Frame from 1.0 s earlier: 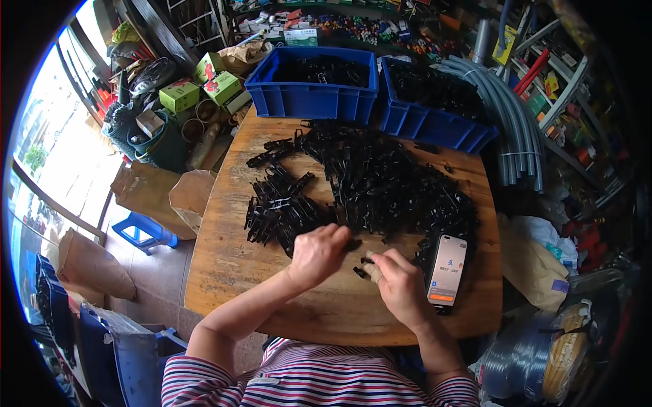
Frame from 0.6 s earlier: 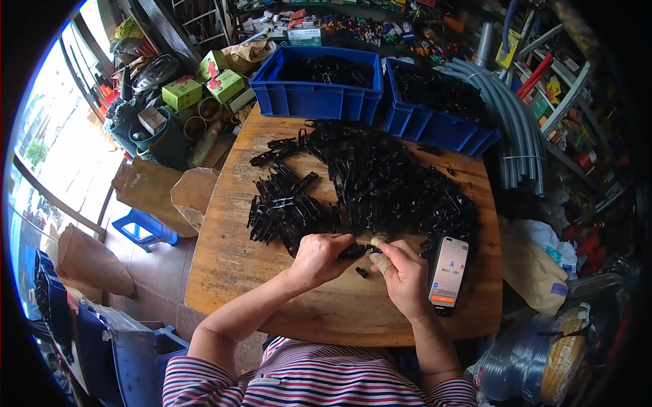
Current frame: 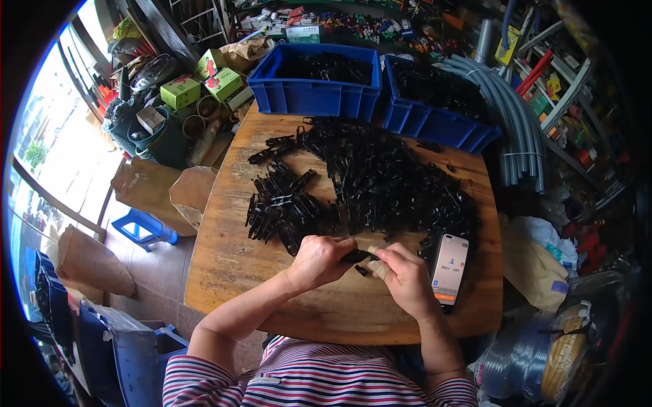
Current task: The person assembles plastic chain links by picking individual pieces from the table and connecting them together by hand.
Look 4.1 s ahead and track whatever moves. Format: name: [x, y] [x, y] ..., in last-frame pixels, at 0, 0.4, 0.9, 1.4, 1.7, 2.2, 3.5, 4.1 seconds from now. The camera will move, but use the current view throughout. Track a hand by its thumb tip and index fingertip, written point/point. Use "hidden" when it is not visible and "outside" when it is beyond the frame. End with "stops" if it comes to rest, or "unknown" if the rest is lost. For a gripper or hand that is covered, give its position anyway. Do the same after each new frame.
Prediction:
left hand: [358, 262]/[346, 254] [353, 266]/[348, 260] [357, 272]/[351, 260] [321, 123]/[312, 109] [314, 175]/[319, 154] [352, 260]/[354, 248] [354, 255]/[347, 245] [331, 160]/[335, 155]
right hand: [376, 263]/[376, 251] [374, 272]/[369, 258] [372, 271]/[369, 263] [419, 228]/[418, 228] [408, 234]/[405, 228] [371, 249]/[375, 239] [368, 260]/[365, 245] [417, 224]/[418, 222]

